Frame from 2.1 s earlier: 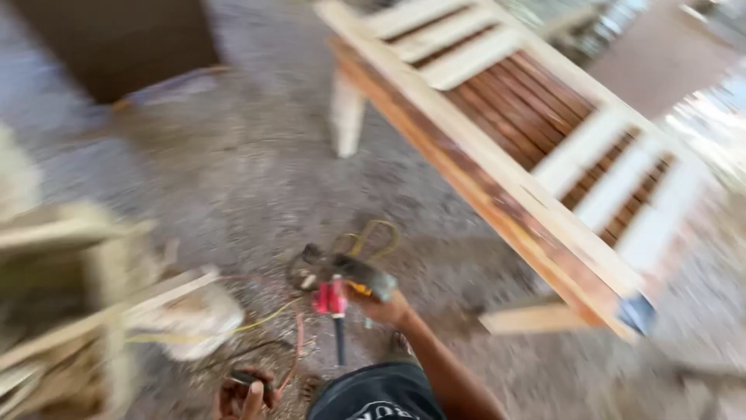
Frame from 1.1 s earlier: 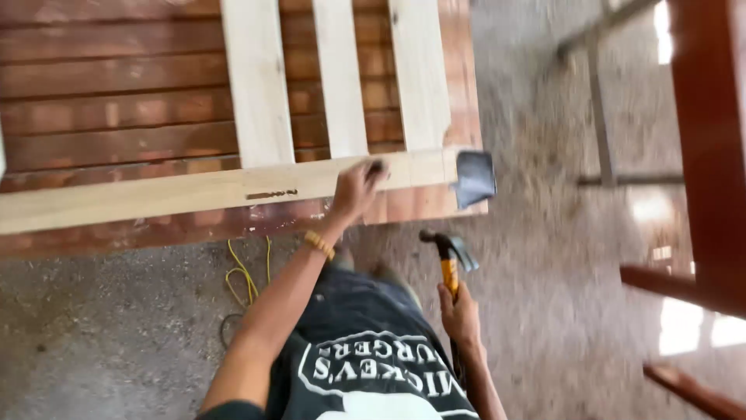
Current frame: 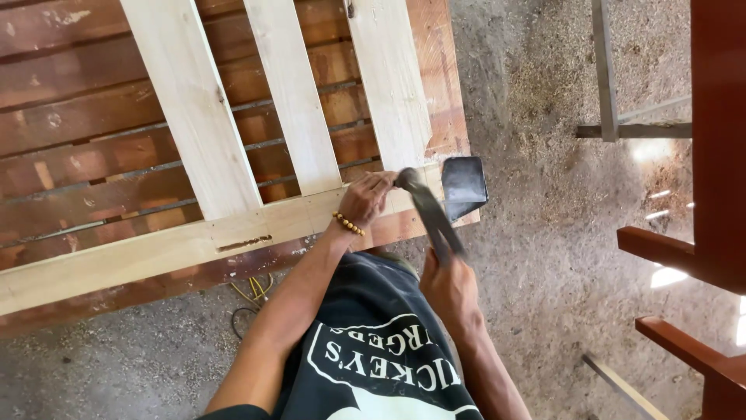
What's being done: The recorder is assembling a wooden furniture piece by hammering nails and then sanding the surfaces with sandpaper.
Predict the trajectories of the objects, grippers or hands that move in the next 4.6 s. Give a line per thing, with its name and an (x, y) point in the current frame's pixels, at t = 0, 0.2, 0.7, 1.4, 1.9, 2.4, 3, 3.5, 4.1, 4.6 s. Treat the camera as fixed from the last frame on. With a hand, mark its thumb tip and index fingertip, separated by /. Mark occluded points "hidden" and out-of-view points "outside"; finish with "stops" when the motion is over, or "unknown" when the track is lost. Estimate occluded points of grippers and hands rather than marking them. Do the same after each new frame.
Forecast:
claw hammer with yellow and black handle: (438, 237) (455, 228) (473, 250) (474, 212) (450, 240) (421, 244) (384, 223) (405, 231) (355, 238) (378, 255)
small dark metal nail punch: (394, 183) (384, 170) (417, 169) (418, 165) (312, 189) (330, 189) (337, 192) (294, 194) (305, 201) (223, 212)
left hand: (385, 183)/(394, 179) (388, 173)/(391, 163) (413, 171)/(419, 161) (416, 168)/(423, 162) (315, 188)/(315, 182) (333, 193)/(331, 185) (329, 200)/(335, 189) (299, 200)/(294, 192) (302, 202)/(303, 195) (223, 209)/(222, 204)
right hand: (430, 253)/(433, 249) (446, 248)/(456, 250) (464, 269)/(473, 269) (468, 234)/(480, 228) (446, 260)/(453, 257) (420, 265)/(428, 259) (387, 243)/(397, 240) (406, 252)/(416, 246) (352, 253)/(361, 239) (374, 275)/(387, 272)

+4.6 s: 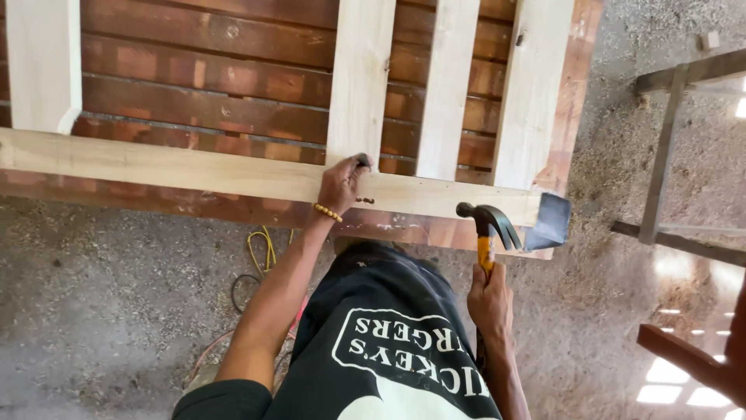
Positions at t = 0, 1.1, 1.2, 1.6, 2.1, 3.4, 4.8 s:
claw hammer with yellow and black handle: (485, 250) (394, 212) (400, 215) (397, 230) (378, 226) (250, 182) outside
small dark metal nail punch: (361, 162) (372, 171) (365, 163) (325, 159) (322, 161) (93, 190) outside
left hand: (363, 160)/(364, 155) (364, 178)/(374, 169) (363, 169)/(368, 158) (322, 162)/(323, 154) (319, 165)/(322, 155) (100, 189)/(97, 183) (0, 134)/outside
right hand: (477, 266)/(486, 269) (385, 226)/(401, 226) (390, 234)/(405, 235) (388, 248)/(399, 252) (370, 244)/(380, 247) (254, 201)/(267, 193) outside

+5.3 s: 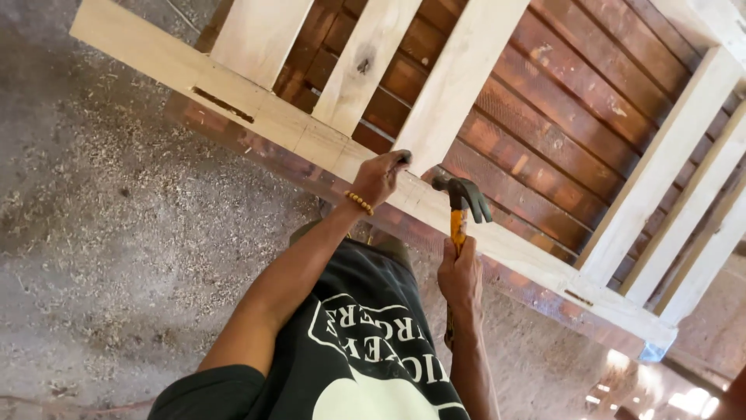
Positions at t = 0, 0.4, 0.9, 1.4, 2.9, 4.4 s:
claw hammer with yellow and black handle: (458, 223) (460, 245) (475, 245) (466, 232) (384, 167) (404, 184)
small dark metal nail punch: (403, 159) (418, 170) (420, 179) (360, 130) (314, 118) (296, 112)
left hand: (398, 161)/(403, 151) (412, 173)/(417, 163) (408, 182)/(417, 173) (360, 134)/(365, 130) (313, 128)/(319, 116) (303, 115)/(303, 108)
right hand: (448, 239)/(458, 243) (451, 258)/(458, 265) (459, 256)/(464, 263) (454, 246)/(461, 251) (378, 186)/(391, 187) (398, 204)/(408, 207)

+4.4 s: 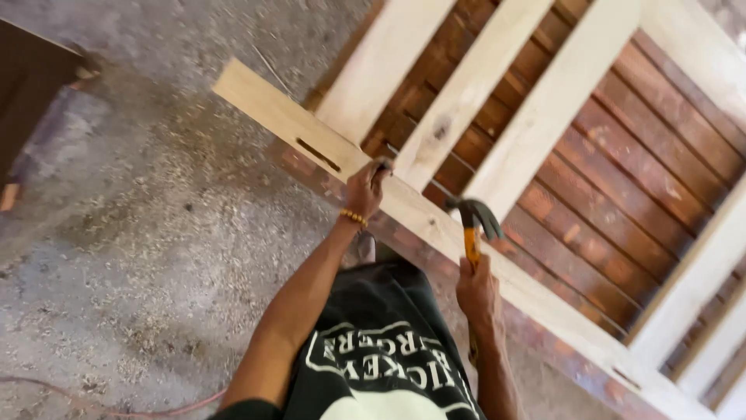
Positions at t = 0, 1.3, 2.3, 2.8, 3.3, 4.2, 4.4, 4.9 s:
claw hammer with yellow and black handle: (471, 241) (369, 176) (362, 181) (330, 137) (345, 130) (371, 20) outside outside
small dark metal nail punch: (382, 167) (339, 140) (305, 111) (308, 115) (231, 36) outside outside outside
left hand: (388, 170)/(389, 163) (336, 147)/(341, 133) (302, 117)/(300, 113) (302, 121)/(309, 109) (234, 38)/(245, 47) outside outside outside
right hand: (464, 259)/(472, 263) (366, 193)/(380, 191) (355, 196)/(368, 205) (327, 147)/(343, 150) (324, 137)/(331, 154) (355, 10)/(355, 36) outside outside

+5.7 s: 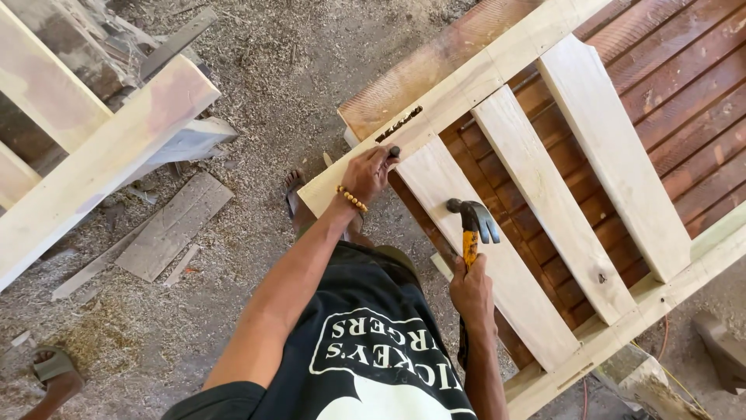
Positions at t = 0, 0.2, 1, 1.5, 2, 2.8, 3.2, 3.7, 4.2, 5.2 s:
claw hammer with yellow and black handle: (470, 245) (469, 245) (467, 244) (435, 210) (459, 245) (516, 186) (500, 200) (533, 194) (523, 137) (587, 129)
small dark metal nail punch: (393, 153) (393, 154) (399, 163) (397, 155) (419, 130) (443, 124) (440, 112) (482, 85) (484, 94) (519, 65)
left hand: (396, 157)/(394, 150) (396, 157)/(394, 151) (395, 163)/(401, 154) (389, 161)/(397, 148) (424, 138)/(421, 126) (440, 129)/(442, 119) (444, 117)/(445, 110) (482, 91)/(482, 82) (482, 94)/(497, 86) (515, 70)/(520, 58)
right hand: (459, 258)/(468, 266) (459, 258)/(465, 266) (457, 260)/(465, 266) (429, 231)/(439, 232) (450, 258)/(458, 263) (496, 199)/(495, 205) (487, 206)/(490, 215) (522, 203)/(523, 213) (525, 145)/(528, 148) (571, 140)/(570, 150)

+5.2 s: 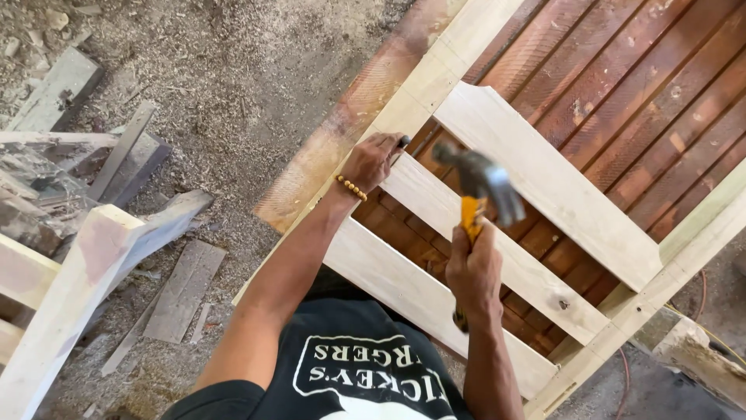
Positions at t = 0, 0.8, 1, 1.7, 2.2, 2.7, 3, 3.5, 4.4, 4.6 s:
claw hammer with yellow and black handle: (472, 211) (481, 193) (480, 188) (498, 144) (497, 161) (499, 154) (587, 100) (507, 188) (290, 279) (294, 294)
small dark metal nail punch: (402, 142) (430, 91) (431, 92) (435, 76) (453, 63) (467, 64) (467, 68) (426, 70) hidden hidden
left hand: (400, 148)/(401, 135) (434, 96)/(432, 86) (434, 96)/(433, 87) (439, 82)/(439, 74) (456, 69)/(453, 57) (463, 70)/(466, 60) (462, 74)/(465, 60) (436, 73)/(435, 75) (196, 327)/(207, 317) (216, 305)/(225, 294)
right hand: (456, 229)/(461, 233) (473, 206)/(481, 215) (472, 203)/(481, 209) (486, 165)/(499, 173) (487, 175)/(496, 180) (491, 171)/(498, 178) (553, 115)/(552, 122) (492, 198)/(496, 209) (275, 289)/(293, 296) (279, 308)/(295, 311)

